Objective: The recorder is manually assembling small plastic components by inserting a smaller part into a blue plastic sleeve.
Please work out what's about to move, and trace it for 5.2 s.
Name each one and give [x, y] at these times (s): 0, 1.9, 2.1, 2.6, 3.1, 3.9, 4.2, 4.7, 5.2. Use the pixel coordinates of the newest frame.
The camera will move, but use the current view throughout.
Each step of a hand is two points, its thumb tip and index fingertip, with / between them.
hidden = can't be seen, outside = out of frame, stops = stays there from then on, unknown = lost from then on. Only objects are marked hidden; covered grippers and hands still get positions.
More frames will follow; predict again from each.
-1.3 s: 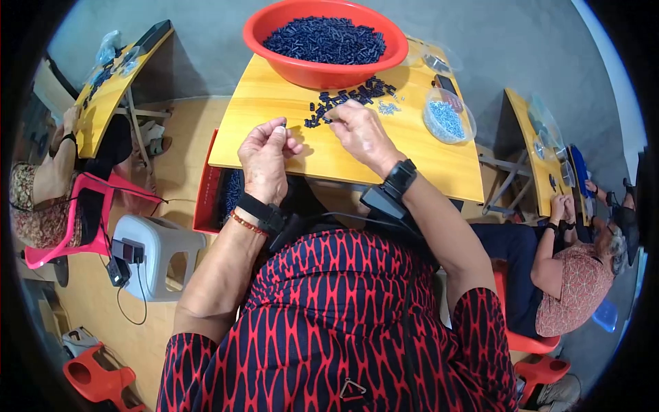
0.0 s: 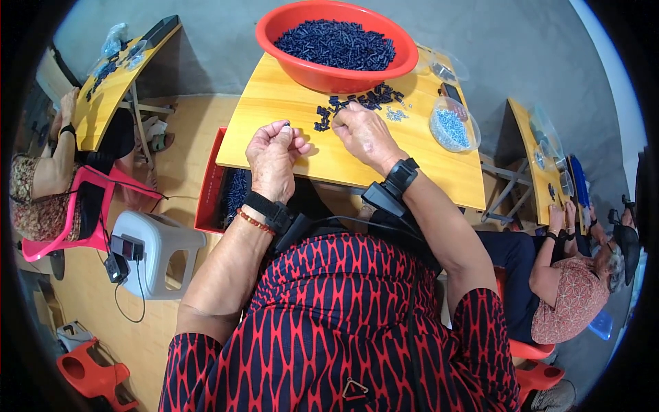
dark blue plastic sleeve: [288, 124] [304, 146] [308, 146] [306, 145] [323, 138] [347, 138] stops
dark blue plastic insert: hidden hidden hidden [350, 133] [366, 131] [354, 131] [352, 131] stops
left hand: [288, 126]/[288, 123] [298, 149]/[293, 145] [308, 148]/[304, 144] [307, 148]/[302, 144] [323, 139]/[321, 136] [344, 139]/[344, 139] stops
right hand: [342, 128]/[341, 126] [446, 68]/[445, 71] [384, 133]/[383, 127] [358, 136]/[361, 132] [369, 133]/[360, 126] [360, 130]/[355, 128] [357, 131]/[352, 128] [356, 130]/[351, 127] [353, 136]/[351, 135]

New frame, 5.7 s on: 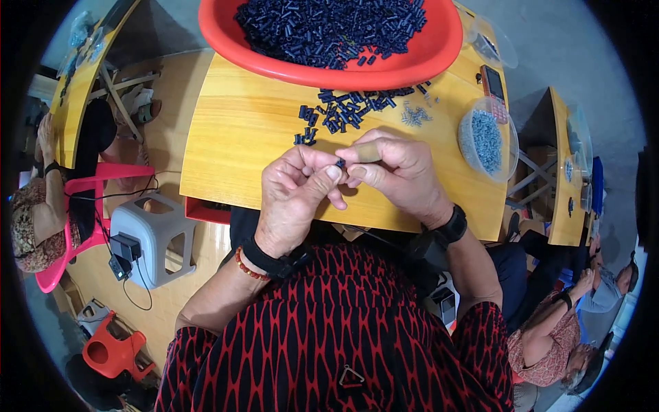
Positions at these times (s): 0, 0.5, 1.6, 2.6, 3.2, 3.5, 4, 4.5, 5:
dark blue plastic sleeve: [339, 165] [346, 171] [310, 148] hidden hidden hidden hidden hidden hidden
dark blue plastic insert: [342, 162] [349, 169] [311, 145] hidden hidden hidden hidden hidden hidden
dark blue plastic sleeve: hidden hidden hidden hidden hidden [284, 111] [263, 116] [282, 128] [323, 157]
left hand: [336, 167]/[336, 165] [338, 172]/[341, 171] [309, 158]/[307, 154] [226, 147]/[222, 130] [281, 134]/[293, 106] [280, 126]/[285, 100] [268, 121]/[271, 109] [281, 133]/[276, 127] [317, 158]/[318, 152]
right hand: [353, 170]/[349, 161] [344, 190]/[346, 164] [357, 184]/[363, 164] [369, 177]/[369, 166] [366, 181]/[368, 171] [367, 181]/[368, 170] [366, 179]/[365, 169] [420, 139]/[418, 127] [412, 146]/[408, 140]

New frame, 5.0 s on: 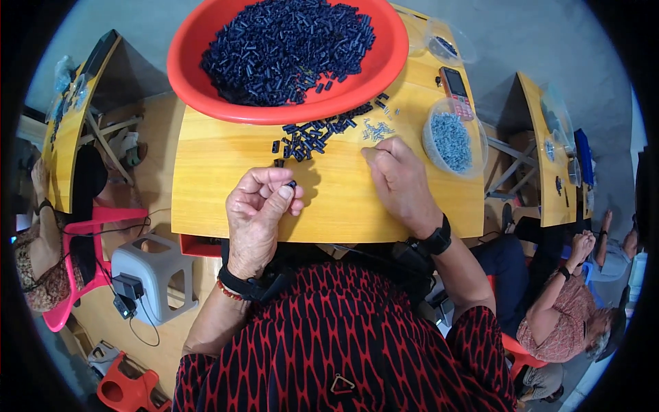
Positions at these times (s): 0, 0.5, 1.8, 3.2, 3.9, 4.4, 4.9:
dark blue plastic sleeve: [291, 184] [297, 187] [305, 192] [217, 169] [252, 166] [272, 176] [303, 191]
dark blue plastic insert: hidden hidden hidden hidden [298, 179] [308, 184] [314, 179]
tiny light blue part: hidden hidden hidden [217, 167] [253, 164] [273, 173] [304, 190]
left hand: [286, 187]/[287, 180] [293, 187]/[295, 178] [304, 195]/[300, 190] [219, 172]/[217, 162] [254, 169]/[250, 160] [266, 179]/[261, 167] [303, 194]/[302, 187]
right hand: [377, 161]/[372, 155] [371, 156]/[375, 154] [317, 190]/[315, 189] [299, 182]/[298, 180] [308, 183]/[307, 178] [313, 191]/[309, 181] [324, 178]/[317, 169]

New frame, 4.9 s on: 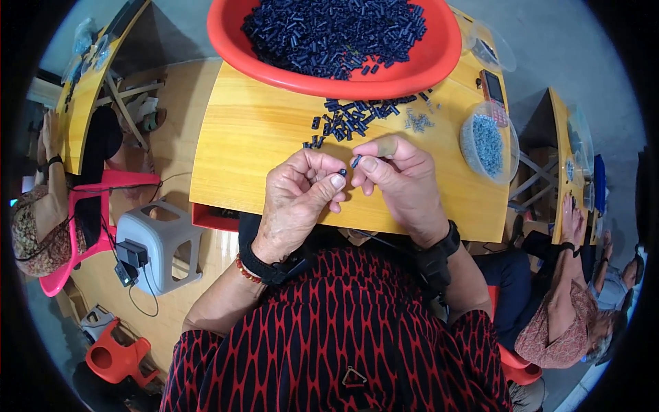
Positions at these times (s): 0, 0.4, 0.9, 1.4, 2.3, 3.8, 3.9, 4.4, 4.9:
dark blue plastic sleeve: [342, 172] [341, 173] [342, 174] [341, 175] [344, 176] [354, 179] [349, 174] hidden hidden
dark blue plastic insert: [355, 162] [350, 166] [346, 169] [345, 171] [346, 173] [353, 174] [353, 174] hidden hidden
left hand: [342, 176]/[340, 168] [341, 176]/[338, 170] [342, 178]/[339, 172] [342, 180]/[340, 175] [343, 178]/[342, 174] [348, 181]/[346, 185] [346, 180]/[345, 182] [139, 179]/[142, 176] [189, 195]/[192, 196]
right hand: [366, 161]/[359, 151] [359, 164]/[356, 157] [353, 169]/[356, 166] [352, 176]/[356, 170] [358, 186]/[352, 175] [349, 196]/[355, 180] [350, 194]/[355, 178] [354, 157]/[349, 148] [360, 165]/[362, 159]

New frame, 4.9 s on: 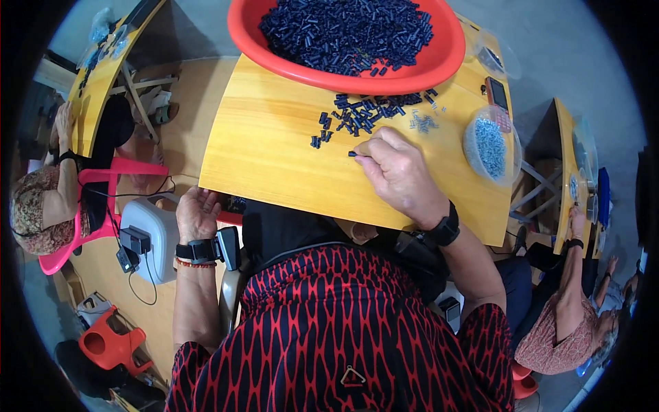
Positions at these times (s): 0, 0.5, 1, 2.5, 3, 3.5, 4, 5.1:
dark blue plastic sleeve: [353, 153] [355, 166] [348, 169] [342, 163] [343, 163] [347, 164] stops
tiny light blue part: hidden hidden hidden [365, 168] [352, 159] [350, 161] hidden hidden
left hand: [197, 185]/[200, 186] [301, 165]/[299, 151] [349, 174]/[345, 170] [338, 166]/[338, 159] [342, 166]/[340, 162] [345, 169]/[343, 163] [345, 169]/[342, 165] [344, 171]/[343, 168]
right hand: [366, 161]/[367, 155] [369, 172]/[372, 166] [423, 152]/[421, 142] [377, 167]/[377, 163] [360, 161]/[357, 153] [357, 164]/[355, 158] [353, 168]/[351, 165] [358, 174]/[356, 173]

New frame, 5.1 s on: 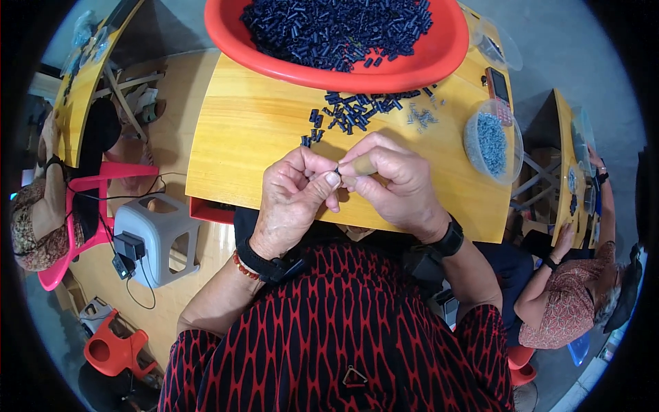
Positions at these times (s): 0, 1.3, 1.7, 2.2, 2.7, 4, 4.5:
dark blue plastic sleeve: [337, 171] [271, 143] [258, 141] [306, 153] [332, 167] [333, 171] [338, 174]
tiny light blue part: hidden [272, 141] [258, 139] [308, 151] [334, 166] hidden hidden
left hand: [337, 174]/[336, 170] [273, 149]/[267, 143] [258, 150]/[256, 141] [302, 159]/[299, 150] [329, 171]/[329, 165] [329, 173]/[331, 170] [332, 176]/[333, 171]
right hand: [352, 177]/[350, 177] [330, 171]/[325, 162] [307, 205]/[308, 201] [343, 165]/[336, 160] [355, 159]/[346, 152] [348, 173]/[340, 158] [355, 175]/[350, 166]

